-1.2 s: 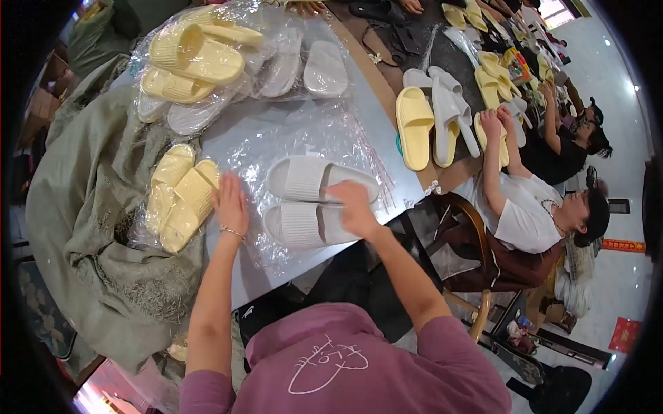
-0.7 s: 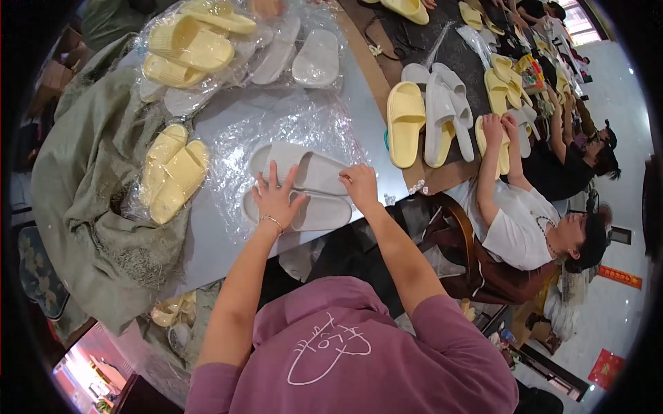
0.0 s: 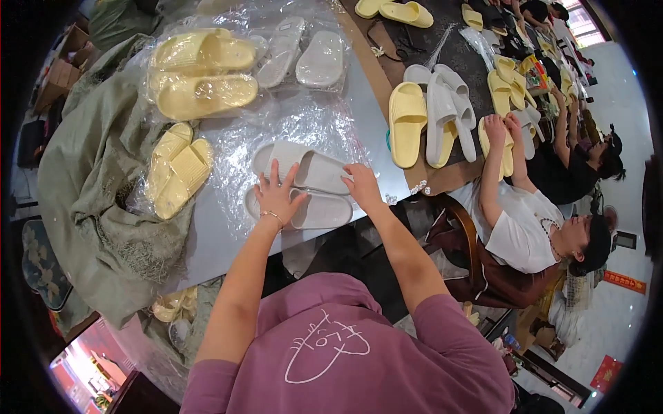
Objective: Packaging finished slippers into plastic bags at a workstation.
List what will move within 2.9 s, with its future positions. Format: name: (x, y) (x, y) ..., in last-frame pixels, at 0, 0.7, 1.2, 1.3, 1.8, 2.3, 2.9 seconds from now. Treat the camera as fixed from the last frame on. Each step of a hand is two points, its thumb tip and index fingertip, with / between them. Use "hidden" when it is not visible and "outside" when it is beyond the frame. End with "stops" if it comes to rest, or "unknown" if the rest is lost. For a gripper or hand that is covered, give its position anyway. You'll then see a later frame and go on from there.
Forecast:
pair of light grey slippers: (301, 186) (301, 186) (309, 184) (347, 160) (472, 95) (470, 87) (470, 87)
grey slippers in clear plastic bag: (301, 56) (301, 56) (301, 56) (301, 56) (301, 56) (314, 57) (327, 29)
left hand: (304, 196)/(297, 167) (299, 196)/(291, 165) (263, 225)/(240, 205) (268, 227)/(238, 208) (275, 215)/(242, 201) (314, 96)/(323, 66) (252, 3)/(276, 3)
right hand: (344, 178)/(346, 174) (391, 198)/(400, 195) (313, 184)/(313, 174) (357, 165)/(357, 157) (470, 97)/(480, 97) (440, 150)/(444, 141) (423, 160)/(447, 146)

